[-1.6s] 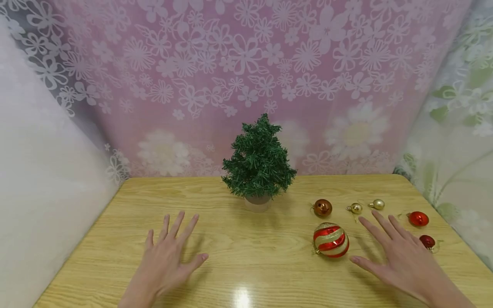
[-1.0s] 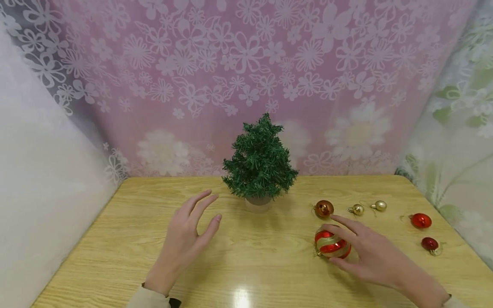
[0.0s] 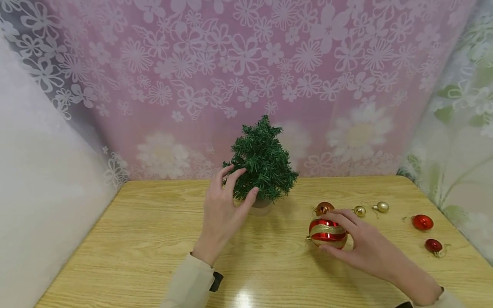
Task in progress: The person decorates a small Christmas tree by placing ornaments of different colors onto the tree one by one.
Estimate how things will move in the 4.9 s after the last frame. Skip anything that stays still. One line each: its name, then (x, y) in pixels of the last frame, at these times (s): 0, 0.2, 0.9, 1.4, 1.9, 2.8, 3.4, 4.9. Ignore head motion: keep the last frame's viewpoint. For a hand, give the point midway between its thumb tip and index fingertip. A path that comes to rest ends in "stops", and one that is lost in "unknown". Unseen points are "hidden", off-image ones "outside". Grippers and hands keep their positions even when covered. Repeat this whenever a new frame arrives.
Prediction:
large red and gold striped ball ornament: (328, 233) (330, 224) (336, 212) (327, 206) (313, 202) (297, 196) (304, 204) (272, 229)
left hand: (257, 179) (257, 179) (257, 180) (257, 181) (257, 182) (277, 200) (272, 202) (274, 206)
right hand: (325, 232) (330, 224) (341, 211) (333, 204) (318, 198) (303, 195) (299, 205) (284, 203)

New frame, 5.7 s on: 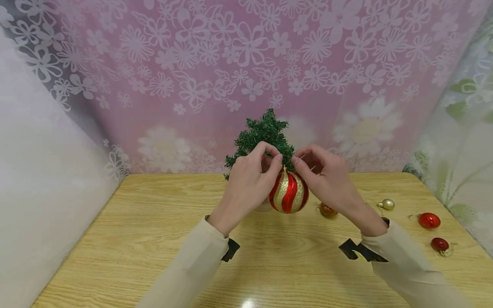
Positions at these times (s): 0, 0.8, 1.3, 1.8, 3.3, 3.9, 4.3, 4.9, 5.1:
large red and gold striped ball ornament: (288, 192) (293, 190) (292, 191) (297, 188) (271, 197) (265, 196) (255, 192) (240, 183) (241, 184)
small potted Christmas tree: (264, 152) (264, 152) (264, 152) (267, 154) (273, 160) stops
left hand: (286, 158) (288, 160) (286, 155) (291, 157) (284, 174) (278, 174) (269, 171) (255, 164) (256, 164)
right hand: (299, 162) (298, 161) (296, 164) (301, 165) (331, 185) (327, 199) (327, 206) (331, 211) (332, 210)

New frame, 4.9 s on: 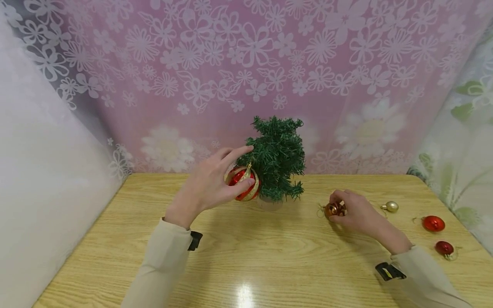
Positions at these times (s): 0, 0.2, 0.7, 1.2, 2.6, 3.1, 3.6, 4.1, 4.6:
shiny bronze ball ornament: (334, 210) (333, 210) (335, 208) (332, 204) (316, 212) (313, 215) (315, 216) (322, 217) (330, 221)
left hand: (258, 164) (259, 164) (259, 168) (276, 185) (304, 213) (301, 213) (299, 214) (296, 213) (299, 217)
right hand: (334, 212) (335, 212) (336, 209) (335, 207) (320, 215) (317, 219) (318, 220) stops

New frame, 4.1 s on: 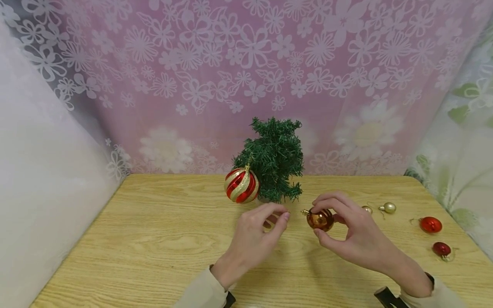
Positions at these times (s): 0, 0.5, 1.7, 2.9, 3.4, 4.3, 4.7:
shiny bronze ball ornament: (320, 219) (329, 223) (301, 233) (294, 183) (294, 168) (290, 171) (292, 172)
left hand: (294, 215) (297, 218) (298, 220) (289, 158) (288, 139) (286, 145) (297, 143)
right hand: (318, 223) (318, 225) (312, 220) (300, 162) (298, 145) (296, 153) (319, 158)

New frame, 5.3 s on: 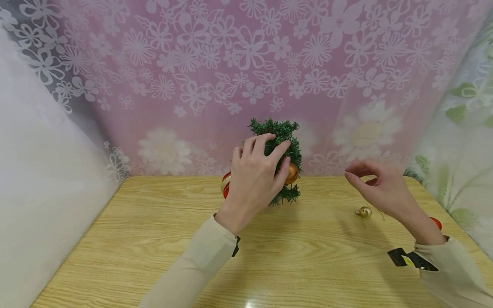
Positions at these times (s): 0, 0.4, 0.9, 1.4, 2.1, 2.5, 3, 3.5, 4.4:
shiny bronze ball ornament: (290, 174) (285, 177) (269, 180) (255, 178) (246, 178) (241, 176) (238, 172) stops
small shiny gold ball ornament: (365, 211) (365, 211) (365, 211) (365, 211) (365, 210) (366, 212) (357, 206) (349, 204) (336, 206)
small potted Christmas tree: (274, 163) (274, 163) (274, 163) (270, 164) (267, 165) stops
left hand: (294, 150) (289, 153) (278, 155) (272, 162) (264, 166) (260, 166) (257, 163) (257, 161) (302, 215)
right hand: (350, 174) (356, 186) (358, 196) (359, 203) (363, 212) (363, 215) (356, 208) (350, 207) (340, 211)

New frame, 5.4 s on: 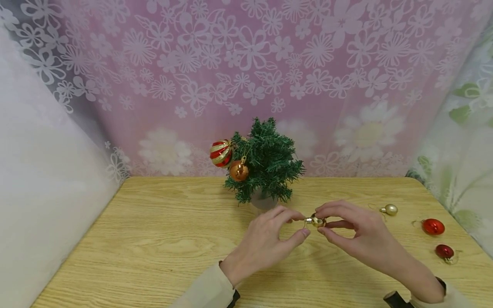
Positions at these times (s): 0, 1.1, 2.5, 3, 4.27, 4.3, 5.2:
small shiny gold ball ornament: (318, 221) (316, 223) (322, 234) (321, 236) (288, 208) (287, 207) (281, 196)
left hand: (312, 224) (309, 228) (306, 223) (308, 228) (283, 191) (283, 190) (278, 180)
right hand: (323, 226) (320, 229) (320, 230) (318, 231) (294, 195) (293, 194) (289, 182)

